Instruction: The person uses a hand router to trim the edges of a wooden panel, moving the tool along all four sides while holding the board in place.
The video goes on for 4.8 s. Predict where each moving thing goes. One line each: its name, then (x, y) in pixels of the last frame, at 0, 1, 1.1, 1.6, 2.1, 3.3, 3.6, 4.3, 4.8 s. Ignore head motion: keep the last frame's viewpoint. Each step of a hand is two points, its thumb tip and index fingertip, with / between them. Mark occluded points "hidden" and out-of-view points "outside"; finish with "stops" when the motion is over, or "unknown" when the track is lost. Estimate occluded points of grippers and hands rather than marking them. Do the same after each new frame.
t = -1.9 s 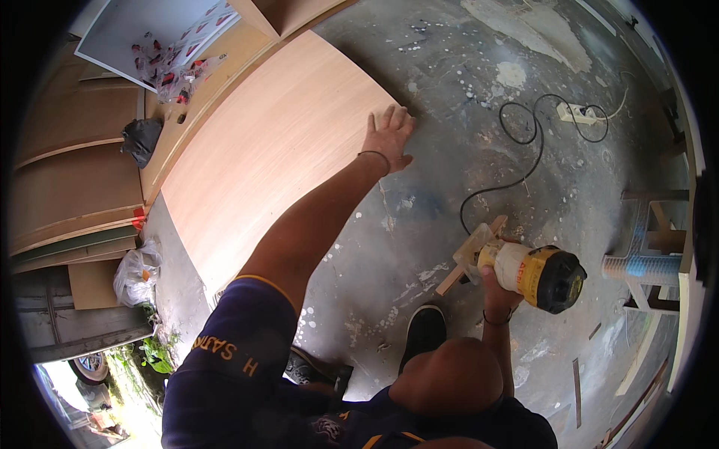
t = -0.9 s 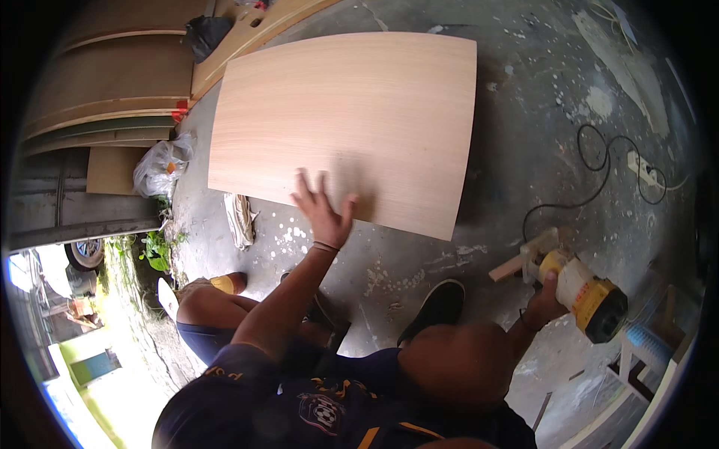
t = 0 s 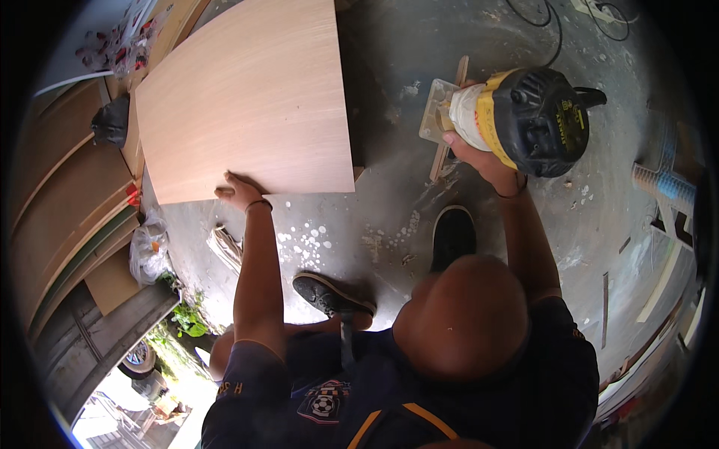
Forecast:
yellow and black hand router: (506, 119) (378, 80) (379, 77) (378, 89) (369, 108) (383, 179) (378, 190) (472, 175) (413, 136)
light wooden panel: (249, 107) (325, 104) (324, 105) (310, 122) (309, 122) (301, 115) (296, 115) (256, 146) (246, 145)
left hand: (227, 170)/(216, 188) (254, 154)/(236, 171) (254, 153)/(236, 171) (252, 156)/(235, 172) (252, 157)/(236, 173) (251, 157)/(236, 172) (250, 157)/(234, 173) (359, 149)/(321, 118) (337, 188)/(321, 155)
right hand: (449, 138)/(460, 95) (351, 122)/(348, 78) (351, 121)/(351, 76) (350, 130)/(344, 94) (345, 149)/(337, 115) (356, 202)/(339, 172) (349, 215)/(346, 171) (417, 191)/(425, 146) (374, 171)/(371, 135)

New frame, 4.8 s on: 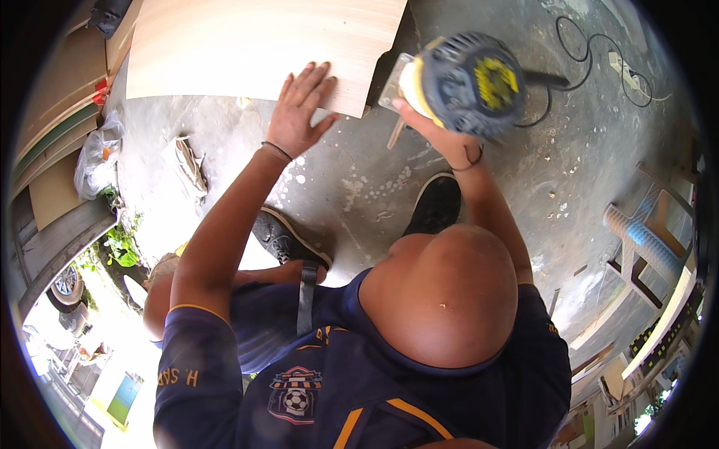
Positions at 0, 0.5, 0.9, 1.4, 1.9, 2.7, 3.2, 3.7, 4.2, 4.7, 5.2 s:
yellow and black hand router: (455, 85) (412, 48) (418, 81) (387, 149) (467, 149) (462, 146) (427, 78) (428, 85) (404, 129) (432, 169) (429, 183)
light wooden panel: (258, 39) (252, 49) (283, 49) (263, 45) (258, 45) (268, 37) (264, 58) (347, 28) (352, 24) (285, 50) (272, 49)
left hand: (336, 117)/(338, 75) (331, 110)/(327, 67) (334, 110)/(332, 65) (334, 105)/(331, 63) (372, 99)/(362, 51) (357, 114)/(361, 78) (328, 110)/(329, 64) (333, 110)/(333, 63) (338, 105)/(337, 62) (353, 82)/(364, 61) (404, 80)/(414, 90)
right hand: (397, 106)/(416, 67) (365, 78)/(377, 41) (367, 107)/(367, 69) (349, 156)/(368, 114) (409, 152)/(424, 109) (409, 147)/(422, 115) (375, 98)/(386, 65) (371, 110)/(372, 67) (355, 143)/(361, 97) (382, 173)/(401, 110) (385, 187)/(418, 127)

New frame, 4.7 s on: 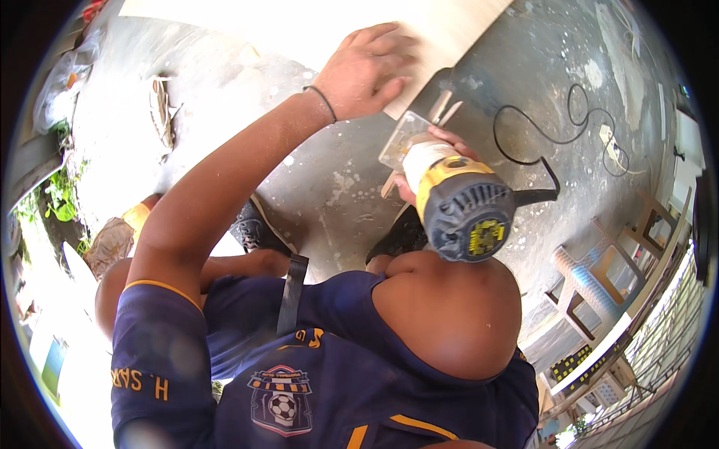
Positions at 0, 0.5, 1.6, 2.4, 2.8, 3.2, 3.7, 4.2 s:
yellow and black hand router: (452, 193) (450, 206) (426, 215) (445, 138) (455, 126) (477, 93) (482, 73) (497, 47)
light wooden panel: (337, 17) (324, 10) (324, 10) outside outside outside outside outside
left hand: (398, 81)/(416, 64) (443, 98)/(446, 109) (454, 101)/(465, 100) (341, 14)/outside (348, 16)/outside (346, 17)/outside (344, 18)/outside (339, 21)/outside
right hand: (394, 180)/(443, 130) (398, 196)/(462, 154) (412, 191)/(439, 160) (414, 118)/(432, 89) (396, 115)/(437, 76) (411, 92)/(443, 58) (420, 72)/(448, 46) (435, 52)/(474, 21)

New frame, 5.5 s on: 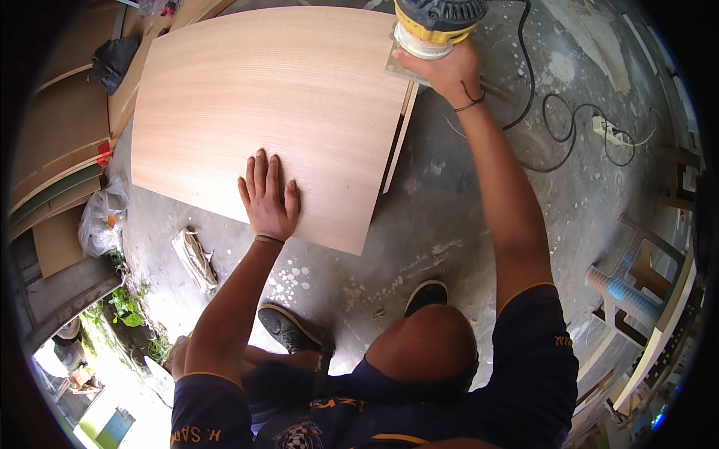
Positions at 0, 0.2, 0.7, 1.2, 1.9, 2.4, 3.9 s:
yellow and black hand router: (434, 18) (435, 11) outside outside (584, 221) (605, 249) (567, 215)
light wooden panel: (270, 114) (271, 113) hidden hidden (255, 122) (303, 166) (279, 111)
right hand: (395, 55)/(420, 26) (400, 37)/(426, 9) (406, 17)/outside (439, 7)/outside (563, 206)/(581, 200) (594, 235)/(603, 224) (517, 216)/(557, 185)

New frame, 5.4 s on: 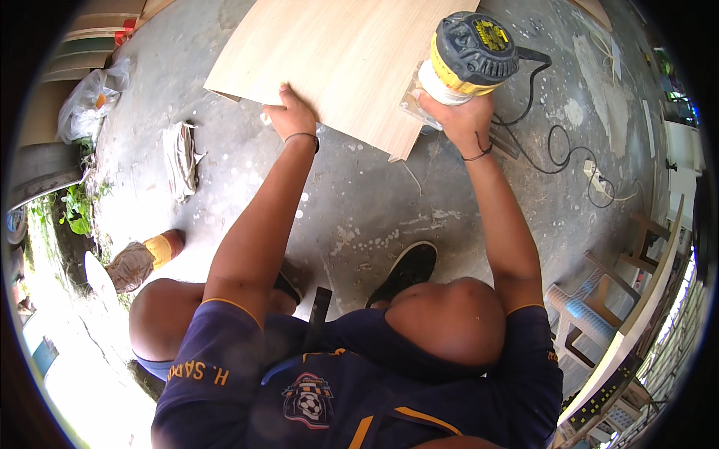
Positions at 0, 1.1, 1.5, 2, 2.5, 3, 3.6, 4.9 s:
yellow and black hand router: (463, 62) (452, 102) (443, 121) (436, 137) (428, 154) (521, 184) (528, 185) (450, 195)
light wooden panel: (343, 54) (347, 51) (349, 50) (350, 48) (351, 46) (345, 46) (349, 47) (364, 81)
right hand: (420, 92)/(439, 69) (402, 129)/(418, 105) (392, 148)/(408, 122) (386, 163)/(400, 133) (380, 176)/(393, 144) (463, 179)/(499, 156) (474, 179)/(506, 161) (397, 198)/(419, 169)

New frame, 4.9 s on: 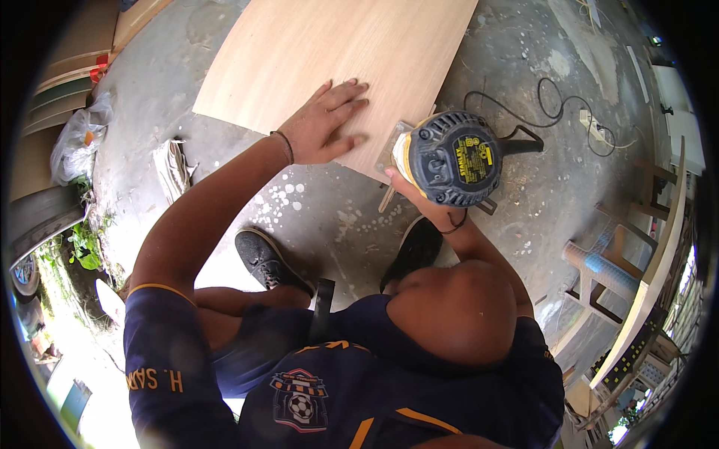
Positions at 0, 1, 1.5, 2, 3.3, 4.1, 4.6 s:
yellow and black hand router: (445, 158) (454, 84) (460, 54) (467, 22) outside outside outside
light wooden panel: (337, 62) (330, 56) (333, 43) (344, 36) (373, 20) (373, 17) (365, 14)
left hand: (356, 136)/(369, 95) (395, 139)/(387, 86) (390, 140)/(387, 85) (386, 141)/(385, 89) (376, 153)/(373, 94) (373, 158)/(366, 99) (370, 164)/(365, 106)
right hand: (392, 171)/(408, 137) (407, 113)/(428, 88) (417, 88)/(454, 55) (430, 52)/(469, 27) outside outside outside

